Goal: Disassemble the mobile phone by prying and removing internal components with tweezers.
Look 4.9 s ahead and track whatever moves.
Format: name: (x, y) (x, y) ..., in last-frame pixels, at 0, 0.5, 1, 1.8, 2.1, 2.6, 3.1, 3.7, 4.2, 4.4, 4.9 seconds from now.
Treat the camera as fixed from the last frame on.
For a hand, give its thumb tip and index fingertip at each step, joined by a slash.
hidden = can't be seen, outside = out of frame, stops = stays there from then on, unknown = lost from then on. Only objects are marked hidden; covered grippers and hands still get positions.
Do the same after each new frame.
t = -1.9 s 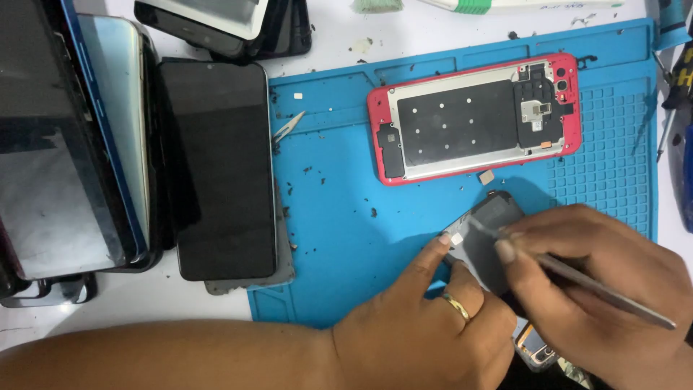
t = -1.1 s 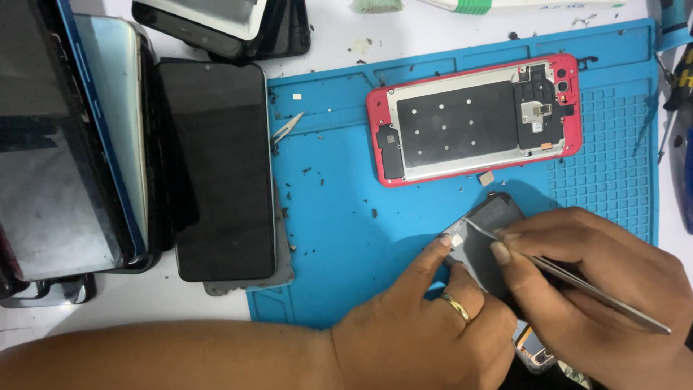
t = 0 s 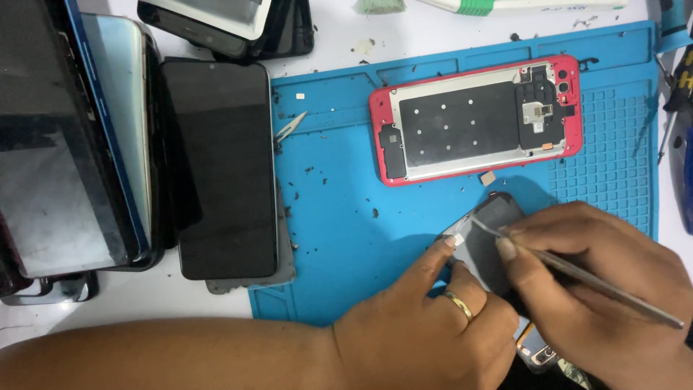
curved metal tweezers: (578, 274) (578, 270) (581, 269) (576, 266) (583, 262) (591, 257) (576, 265) (572, 272) (574, 268) (585, 263) (569, 282)
left hand: (510, 318)/(510, 294) (499, 321)/(490, 321) (501, 321)/(496, 313) (500, 320)/(492, 308) (506, 319)/(487, 318) (505, 322)/(482, 317) (502, 320)/(482, 319) (509, 321)/(481, 321) (507, 322)/(485, 314) (507, 323)/(484, 320) (510, 319)/(489, 310)
right hand: (512, 240)/(510, 241) (514, 232)/(513, 240) (512, 227)/(519, 237) (516, 246)/(522, 252) (519, 235)/(520, 230) (525, 220)/(530, 220) (515, 242)/(524, 241) (511, 252)/(524, 267) (513, 243)/(522, 262) (528, 230)/(542, 256) (510, 251)/(523, 266)

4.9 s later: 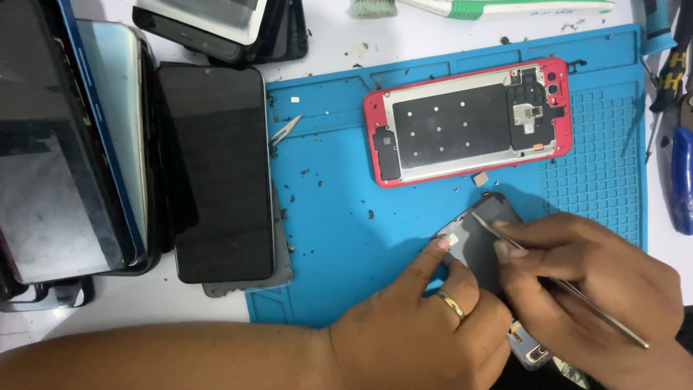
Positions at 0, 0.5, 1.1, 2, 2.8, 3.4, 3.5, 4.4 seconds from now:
curved metal tweezers: (560, 282) (535, 299) (540, 298) (548, 285) (557, 285) (560, 277) (555, 284) (597, 282)
left hand: (503, 319)/(483, 310) (507, 322)/(494, 297) (498, 321)/(492, 297) (498, 319)/(486, 305) (510, 309)/(479, 300) (509, 320)/(473, 295) (512, 324)/(477, 295) (499, 315)/(498, 295)
right hand: (503, 252)/(516, 267) (488, 273)/(502, 276) (496, 283)/(507, 284) (500, 260)/(510, 268) (494, 260)/(505, 284) (503, 254)/(506, 269) (500, 260)/(509, 287) (517, 259)/(536, 235)

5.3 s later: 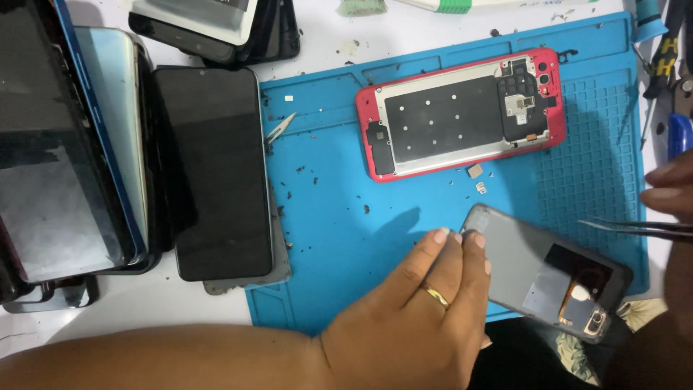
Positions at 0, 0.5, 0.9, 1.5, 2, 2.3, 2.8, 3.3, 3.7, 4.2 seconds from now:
curved metal tweezers: (615, 248) (631, 230) (629, 230) (572, 273) (586, 258) (583, 262) (577, 269) (586, 257) (577, 267) (586, 254)
left hand: (500, 332)/(487, 254) (488, 298)/(484, 270) (491, 313)/(488, 270) (489, 323)/(482, 269) (491, 320)/(483, 266) (491, 321)/(483, 267) (490, 321)/(481, 266) (492, 322)/(482, 265) (489, 320)/(481, 265) (492, 325)/(482, 268)

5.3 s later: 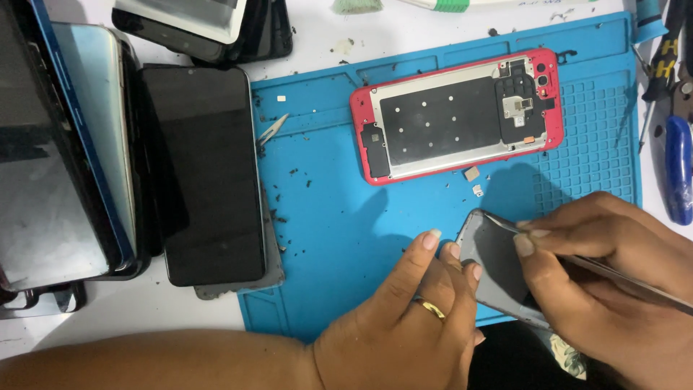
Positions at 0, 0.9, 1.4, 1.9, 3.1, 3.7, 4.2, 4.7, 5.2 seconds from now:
curved metal tweezers: (591, 265) (591, 277) (596, 270) (595, 269) (590, 270) (592, 275) (596, 271) (596, 271) (578, 274)
right hand: (524, 250)/(526, 250) (516, 259)/(514, 265) (521, 251)/(524, 250) (524, 243)/(529, 252) (515, 243)/(520, 251) (515, 243)/(522, 261) (514, 240)/(525, 252) (518, 237)/(527, 252) (507, 253)/(508, 268)

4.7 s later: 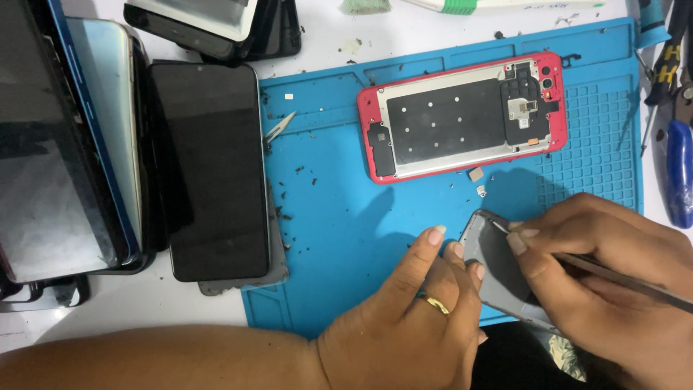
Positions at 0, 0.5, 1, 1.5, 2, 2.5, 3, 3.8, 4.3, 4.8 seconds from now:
curved metal tweezers: (598, 271) (580, 274) (570, 276) (593, 252) (588, 256) (591, 256) (595, 253) (587, 261) stops
right hand: (521, 238)/(530, 252) (510, 253)/(510, 268) (505, 251)/(509, 270) (530, 231)/(557, 237) (522, 236)/(545, 249) (523, 237)/(549, 252) (523, 236)/(549, 249) (512, 244)/(533, 254) stops

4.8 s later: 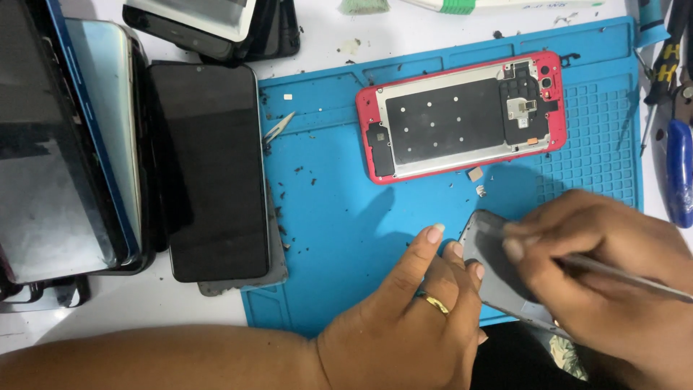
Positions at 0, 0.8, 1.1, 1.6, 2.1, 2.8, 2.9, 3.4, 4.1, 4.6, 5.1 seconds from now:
curved metal tweezers: (587, 264) (579, 272) (581, 274) (572, 278) (573, 282) (593, 274) (588, 278) (581, 283) (585, 278) (574, 286) (615, 263)
left hand: (488, 317)/(476, 270) (487, 318)/(478, 269) (489, 320)/(477, 270) (490, 319)/(477, 269) (489, 319)/(477, 269) (486, 321)/(478, 268) (488, 318)/(477, 269) (487, 319)/(477, 268) (489, 323)/(483, 274) (491, 326)/(481, 275) (489, 331)/(486, 283)
right hand: (513, 240)/(533, 256) (506, 250)/(521, 268) (508, 258)/(520, 270) (503, 255)/(518, 275) (501, 256)/(519, 278) (511, 244)/(530, 264) (506, 256)/(528, 271) (501, 270)/(520, 284) (507, 261)/(522, 287) (503, 267)/(518, 284) (540, 259)/(589, 248)

